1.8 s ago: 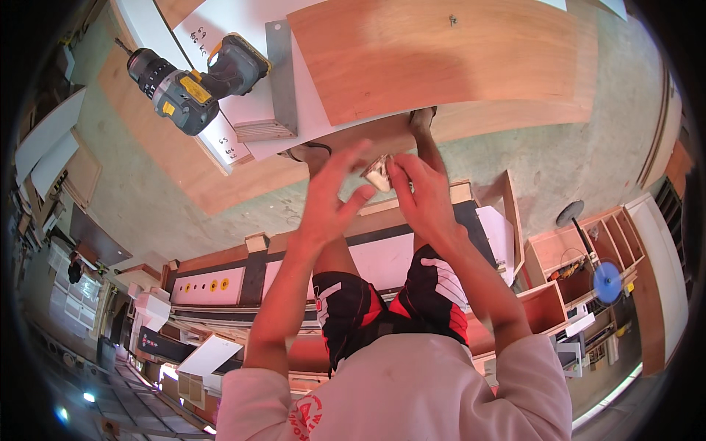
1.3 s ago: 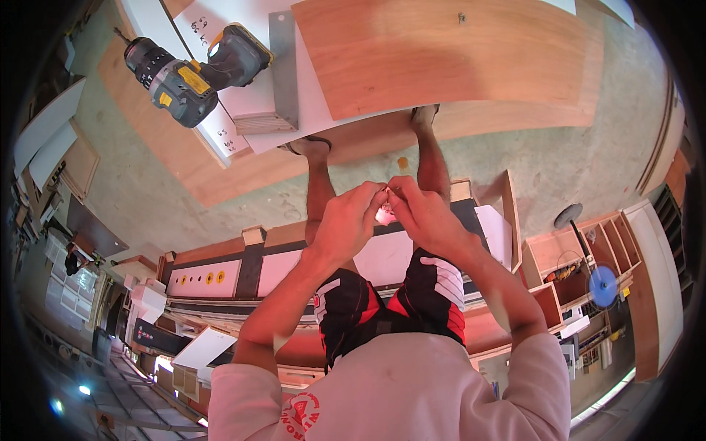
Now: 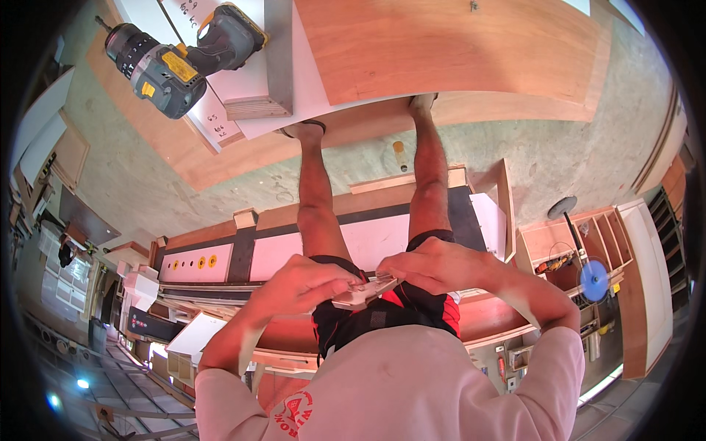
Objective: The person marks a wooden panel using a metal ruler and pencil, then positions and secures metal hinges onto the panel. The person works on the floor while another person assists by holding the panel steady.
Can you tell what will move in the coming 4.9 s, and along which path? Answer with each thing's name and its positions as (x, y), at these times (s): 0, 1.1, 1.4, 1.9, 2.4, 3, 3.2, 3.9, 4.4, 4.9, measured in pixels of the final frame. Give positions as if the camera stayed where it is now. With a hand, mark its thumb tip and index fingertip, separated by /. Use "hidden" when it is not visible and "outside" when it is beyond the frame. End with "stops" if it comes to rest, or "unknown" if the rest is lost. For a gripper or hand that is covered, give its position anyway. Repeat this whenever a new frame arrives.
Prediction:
metal cabinet hinge: (366, 291) (368, 90) (370, 88) (376, 90) (375, 88) (376, 83) stops
left hand: (345, 283)/(356, 277) (352, 82)/(350, 66) (351, 81)/(353, 61) (355, 77)/(356, 59) (372, 99)/(359, 58) (377, 98)/(357, 57) stops
right hand: (397, 276)/(380, 268) (381, 105)/(373, 102) (382, 103)/(376, 99) (387, 103)/(380, 99) (389, 100)/(379, 98) (381, 100)/(381, 96) stops

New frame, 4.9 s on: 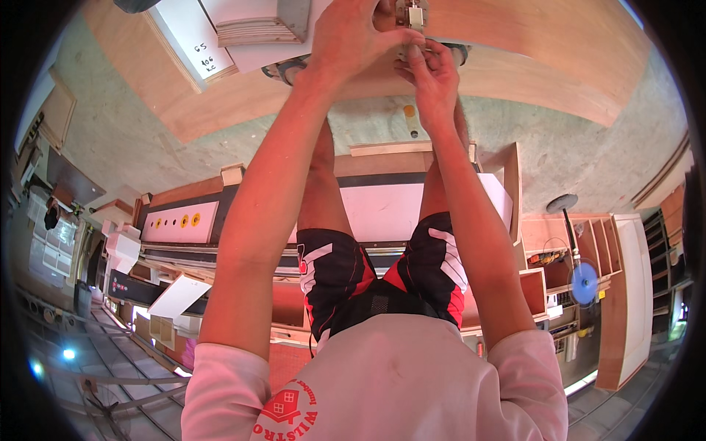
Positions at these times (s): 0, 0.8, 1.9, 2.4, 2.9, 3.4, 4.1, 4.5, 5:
metal cabinet hinge: (414, 22) (400, 26) (407, 25) (409, 28) (410, 28) (412, 28) (411, 28) (411, 23) (435, 42)
left hand: (415, 36)/outside (403, 39)/outside (410, 38)/outside (413, 33)/outside (377, 5)/outside (388, 8)/outside (389, 7)/outside (389, 7)/outside (398, 62)/(393, 46)
right hand: (411, 47)/(414, 40) (405, 48)/(407, 41) (423, 19)/(449, 22) (433, 7)/(456, 9) (423, 8)/(455, 10) (420, 10)/(454, 15) (431, 9)/(454, 15) (407, 8)/(424, 3) (459, 39)/(464, 23)

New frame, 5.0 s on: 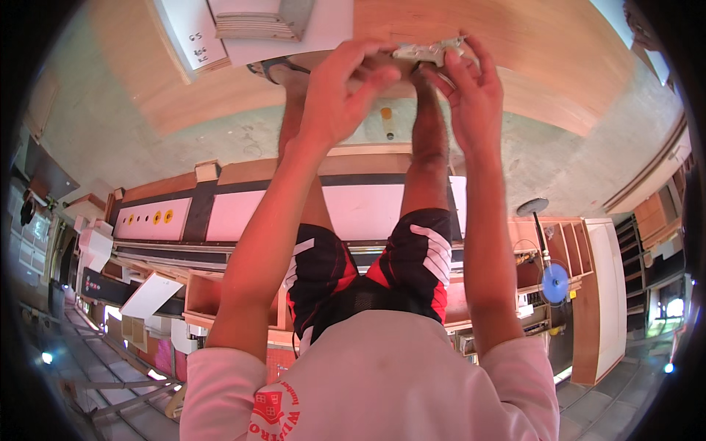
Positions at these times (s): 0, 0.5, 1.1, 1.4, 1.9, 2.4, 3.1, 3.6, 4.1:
metal cabinet hinge: (428, 52) (428, 119) (441, 168) (438, 161) (433, 162) (435, 170) (445, 200) (471, 277) (478, 257)
left hand: (393, 68)/(389, 53) (402, 77)/(407, 75) (431, 132)/(434, 132) (429, 136)/(427, 126) (428, 151)/(412, 127) (432, 189)/(429, 144) (418, 181)/(429, 176) (412, 258)/(452, 242) (440, 230)/(454, 224)
right hand: (452, 52)/(457, 36) (448, 142)/(456, 131) (436, 181)/(438, 138) (427, 167)/(437, 146) (427, 172)/(438, 144) (432, 180)/(436, 160) (475, 202)/(451, 187) (531, 273)/(471, 260) (556, 262)/(464, 230)

